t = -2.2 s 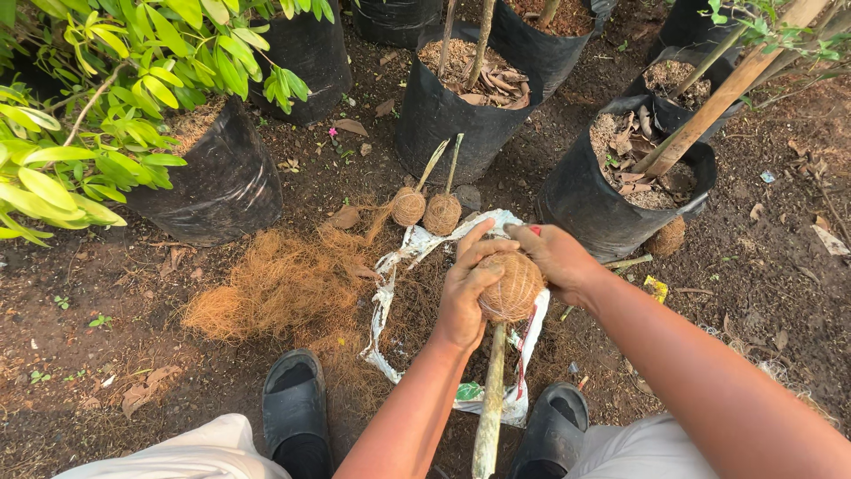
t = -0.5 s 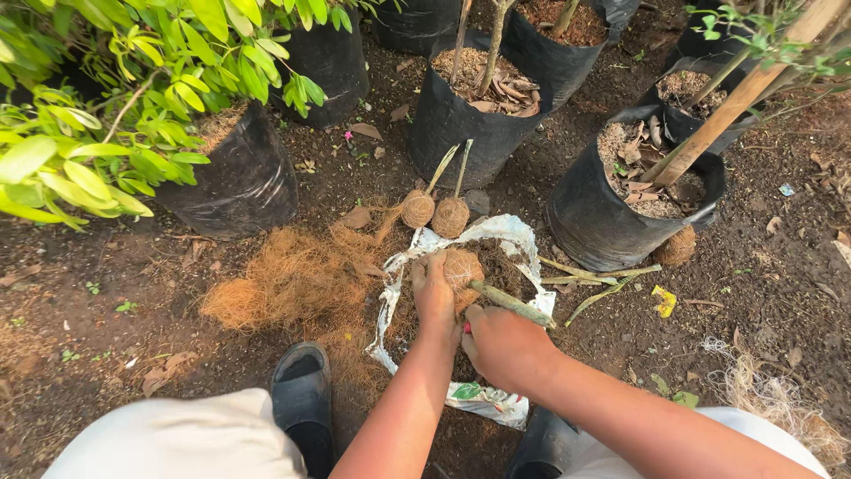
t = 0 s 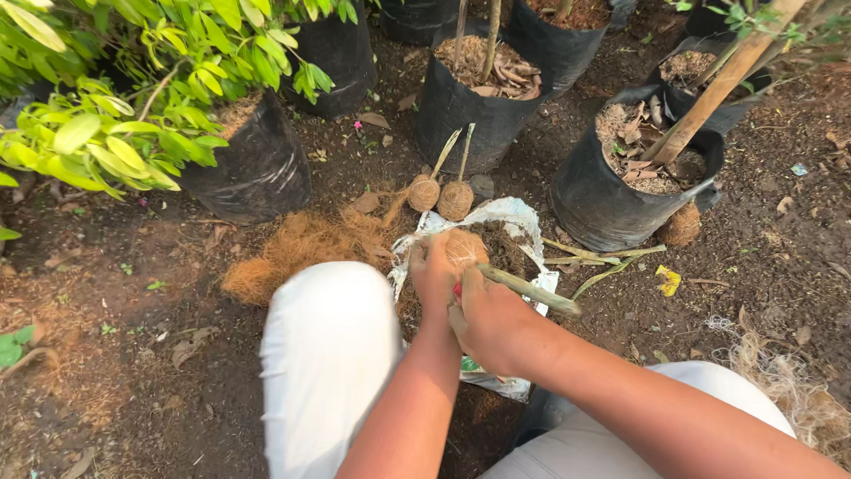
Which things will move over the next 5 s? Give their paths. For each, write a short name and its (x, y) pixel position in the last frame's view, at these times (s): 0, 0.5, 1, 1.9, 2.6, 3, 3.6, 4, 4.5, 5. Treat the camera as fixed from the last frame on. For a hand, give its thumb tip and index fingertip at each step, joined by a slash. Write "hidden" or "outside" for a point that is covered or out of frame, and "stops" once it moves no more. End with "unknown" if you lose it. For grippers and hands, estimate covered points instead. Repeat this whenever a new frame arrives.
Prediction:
coir-wrapped root ball with stem cutting: (463, 257) (485, 278) (503, 279) (481, 226) (459, 234) (454, 233) (459, 256) (478, 258) (484, 263) (479, 256)
small red thread spool: (459, 287) (516, 256) (517, 212) (513, 181) (464, 288) (471, 268) (482, 237) (498, 206) (497, 193) hidden
left hand: (439, 231)/(438, 235) (472, 257)/(475, 251) (493, 257)/(499, 247) (455, 202)/(472, 191) (432, 211)/(449, 214) (438, 207)/(434, 212) (451, 230)/(462, 229) (474, 238)/(483, 233) (484, 244)/(495, 237) (452, 226)/(474, 211)
right hand: (452, 306)/(471, 291) (494, 268)/(528, 285) (502, 227)/(525, 237) (499, 184)/(485, 197) (468, 293)/(472, 278) (467, 306)/(465, 296) (466, 246)/(474, 255) (477, 210)/(493, 217) (482, 197)/(499, 207) (481, 203)/(472, 222)

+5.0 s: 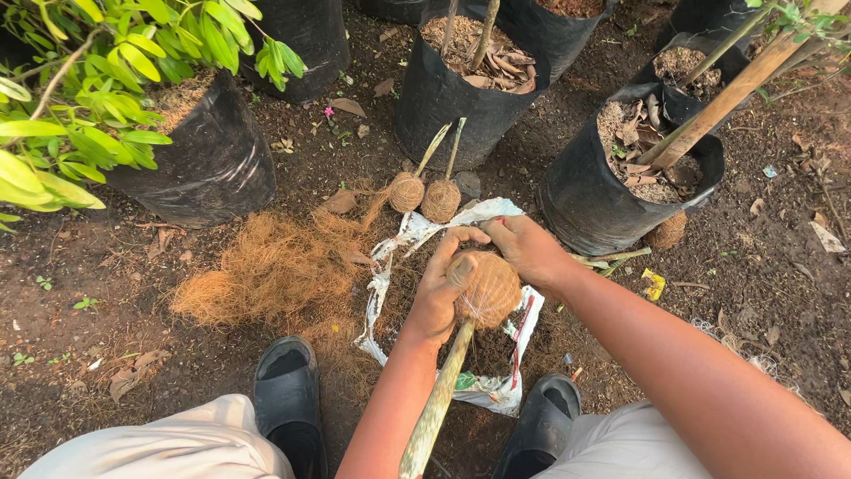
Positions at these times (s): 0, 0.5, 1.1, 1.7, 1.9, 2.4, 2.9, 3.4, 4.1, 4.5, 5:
coir-wrapped root ball with stem cutting: (485, 289) (443, 252) (463, 236) (482, 261) (469, 249) (460, 232) (450, 216) (474, 227) (468, 282) (478, 294) (472, 282)
small red thread spool: hidden hidden (500, 224) (506, 244) (490, 247) (444, 304) (470, 291) (500, 265) (524, 245) (537, 234) (563, 226)
left hand: (464, 263)/(482, 239) (409, 226)/(444, 222) (437, 232)/(448, 220) (468, 247)/(471, 240) (451, 236)/(457, 230) (444, 239)/(466, 242) (440, 232)/(467, 232) (440, 243)/(470, 228) (449, 268)/(484, 234) (465, 282)/(499, 250) (460, 268)/(480, 248)
right hand: (485, 225)/(473, 244) (491, 238)/(498, 248) (460, 273)/(491, 241) (495, 297)/(507, 247) (487, 292)/(496, 251) (464, 318)/(456, 293) (455, 322)/(467, 307) (495, 275)/(507, 283) (512, 262)/(521, 279) (528, 214)/(545, 245) (551, 200)/(575, 238)

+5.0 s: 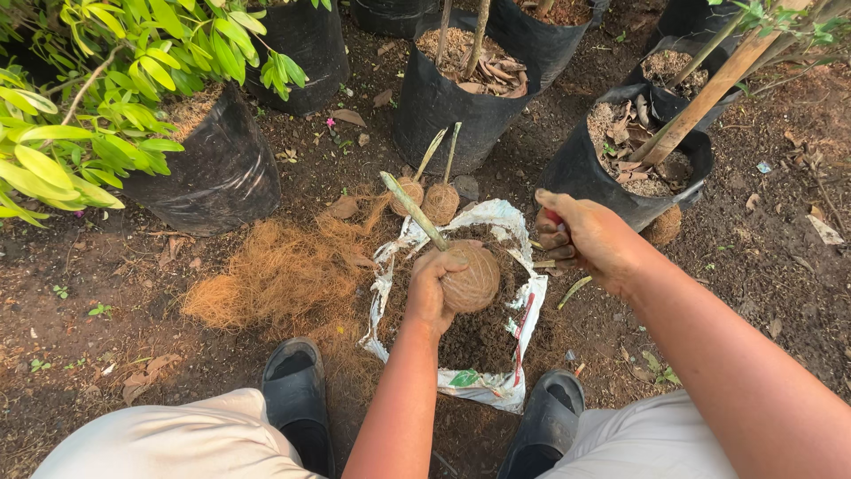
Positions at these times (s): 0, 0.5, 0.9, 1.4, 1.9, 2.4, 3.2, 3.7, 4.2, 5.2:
coir-wrapped root ball with stem cutting: (468, 277) (478, 277) (462, 267) (448, 258) (434, 238) (441, 254) (485, 289) (484, 292) (479, 282) (464, 268)
small red thread spool: (552, 217) (519, 250) (490, 279) (459, 316) (485, 282) (491, 254) (532, 214) (532, 221) (533, 227) (453, 347)
left hand: (456, 262)/(476, 244) (465, 246)/(477, 258) (445, 240)/(465, 243) (422, 232)/(445, 240) (395, 236)/(431, 222) (410, 246)/(447, 230) (474, 252)/(494, 245) (476, 266)/(496, 264) (472, 262)/(480, 256) (451, 235)/(465, 242)
right hand: (539, 193)/(564, 228) (499, 237)/(501, 247) (470, 278)/(487, 282) (464, 339)/(469, 316) (476, 295)/(487, 307) (487, 261)/(508, 272) (531, 220)/(553, 230) (531, 205)/(545, 231) (528, 221)/(543, 246) (468, 372)/(470, 343)

